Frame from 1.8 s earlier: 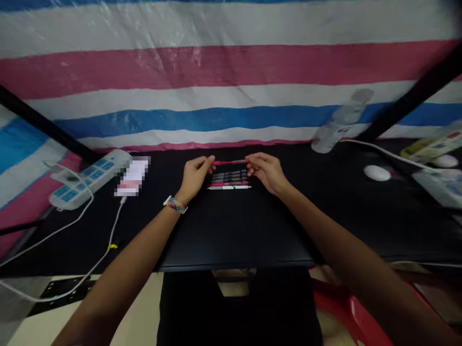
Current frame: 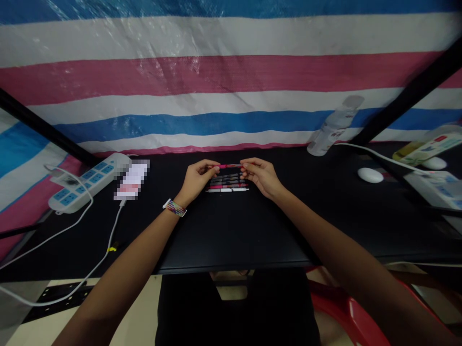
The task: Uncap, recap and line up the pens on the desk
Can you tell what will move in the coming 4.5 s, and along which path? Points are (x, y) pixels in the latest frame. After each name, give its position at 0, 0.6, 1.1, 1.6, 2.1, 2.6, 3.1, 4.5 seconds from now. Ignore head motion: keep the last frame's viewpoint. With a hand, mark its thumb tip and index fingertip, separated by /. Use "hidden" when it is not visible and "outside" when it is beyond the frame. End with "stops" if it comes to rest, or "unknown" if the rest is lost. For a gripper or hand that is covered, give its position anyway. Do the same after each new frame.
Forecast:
right hand: (241, 163)/(242, 163) (253, 155)/(241, 156) (250, 158)/(245, 156) (251, 160)/(246, 156) (248, 163)/(246, 152) (252, 156)/(248, 153) (251, 157)/(247, 154) (251, 157)/(245, 156)

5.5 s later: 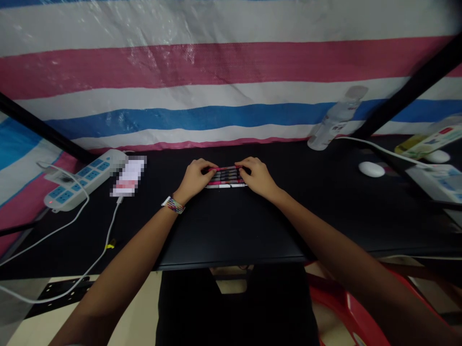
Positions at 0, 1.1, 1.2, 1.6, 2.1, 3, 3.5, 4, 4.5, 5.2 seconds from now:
red pen: (227, 168) (226, 169) (227, 169) (227, 173) (229, 180) stops
white pen: (227, 185) (228, 187) (228, 187) (229, 192) (231, 200) (227, 202) (227, 206) (230, 171) (226, 163) (227, 157)
red pen: (227, 182) (228, 183) (227, 183) (228, 188) (231, 196) (227, 198) stops
black pen: (227, 172) (226, 173) (227, 173) (227, 176) (230, 183) (227, 187) stops
black pen: (227, 175) (227, 176) (227, 177) (228, 180) (230, 187) (227, 190) stops
black pen: (227, 179) (227, 179) (227, 181) (228, 184) (231, 191) (227, 194) stops
left hand: (215, 170)/(219, 169) (214, 162)/(218, 163) (214, 162)/(217, 162) (214, 164)/(216, 163) (217, 174)/(221, 175) (220, 183)/(228, 182) (219, 179)/(224, 178) (225, 168)/(227, 170) (215, 160)/(216, 171) (211, 157)/(212, 162)
right hand: (240, 169)/(230, 166) (239, 166)/(230, 158) (238, 166)/(227, 157) (239, 170)/(229, 162) (240, 179)/(230, 170) (231, 199)/(225, 202) (235, 206)/(228, 209) (235, 169)/(233, 171) (235, 164)/(234, 160) (238, 158)/(237, 156)

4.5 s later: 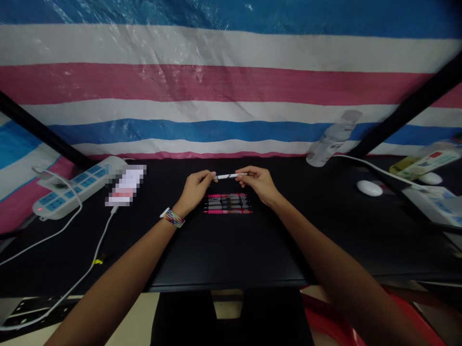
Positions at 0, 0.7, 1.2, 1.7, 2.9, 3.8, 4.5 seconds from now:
white pen: (227, 176) (228, 170) (228, 171) (235, 166) (227, 172) (228, 173) (230, 169)
left hand: (216, 172)/(217, 183) (213, 168)/(213, 173) (206, 162)/(203, 185) (208, 167)/(207, 167) (218, 174)/(214, 176) (216, 176)/(216, 177) (216, 172)/(216, 170)
right hand: (236, 176)/(235, 173) (239, 170)/(238, 168) (241, 170)/(241, 167) (249, 163)/(248, 164) (243, 168)/(241, 167) (242, 168)/(241, 168) (250, 161)/(240, 163)

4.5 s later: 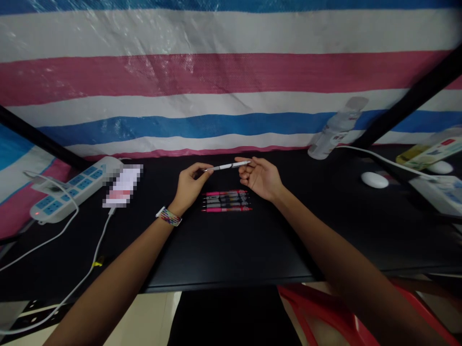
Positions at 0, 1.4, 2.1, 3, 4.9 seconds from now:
white pen: (227, 166) (229, 166) (230, 167) (230, 165) (231, 193)
left hand: (213, 170)/(213, 168) (214, 170)/(214, 168) (215, 171)/(215, 169) (213, 170)/(213, 169) (217, 188)/(219, 191)

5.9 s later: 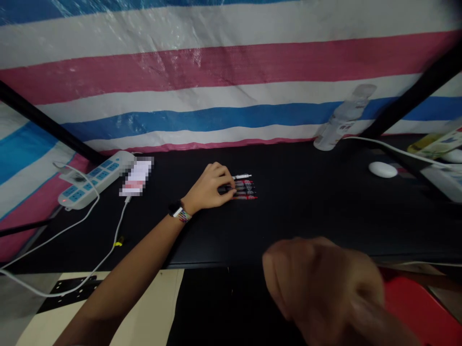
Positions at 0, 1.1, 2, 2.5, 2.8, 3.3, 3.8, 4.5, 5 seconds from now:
red pen: (242, 197) (239, 159) (235, 163) (235, 163) (233, 161) (234, 159) (234, 158) (237, 154) (237, 154)
left hand: (234, 189)/(233, 189) (241, 162)/(240, 156) (224, 166)/(224, 163) (224, 163)/(223, 167) (224, 163)/(221, 162) (223, 161)/(221, 162) (219, 157)/(217, 162) (214, 156)/(213, 154) (216, 157)/(214, 155)
right hand: outside (249, 154)/(248, 152) (244, 161)/(246, 160) (244, 161)/(246, 160) (244, 161)/(246, 159) (246, 159)/(247, 157) (248, 157)/(250, 155) (255, 151)/(256, 151) (255, 151)/(256, 152)

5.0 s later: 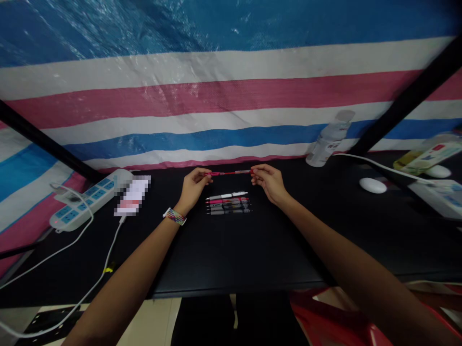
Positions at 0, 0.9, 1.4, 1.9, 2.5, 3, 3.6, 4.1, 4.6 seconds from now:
red pen: (233, 172) (232, 178) (230, 178) (231, 179) (231, 179) (233, 176) (232, 175) (233, 175) (228, 181)
left hand: (213, 175)/(211, 173) (218, 178)/(219, 174) (220, 182)/(217, 170) (219, 180)/(220, 178) (221, 181)/(223, 180) (223, 181)/(223, 177) (223, 180)/(223, 177) (223, 182)/(223, 178) (223, 185)/(222, 181)
right hand: (250, 170)/(251, 170) (243, 177)/(243, 175) (243, 177)/(243, 175) (242, 178)/(242, 175) (242, 178)/(242, 175) (248, 172)/(242, 169) (249, 171)/(242, 168) (250, 169)/(242, 167) (240, 179)/(238, 177)

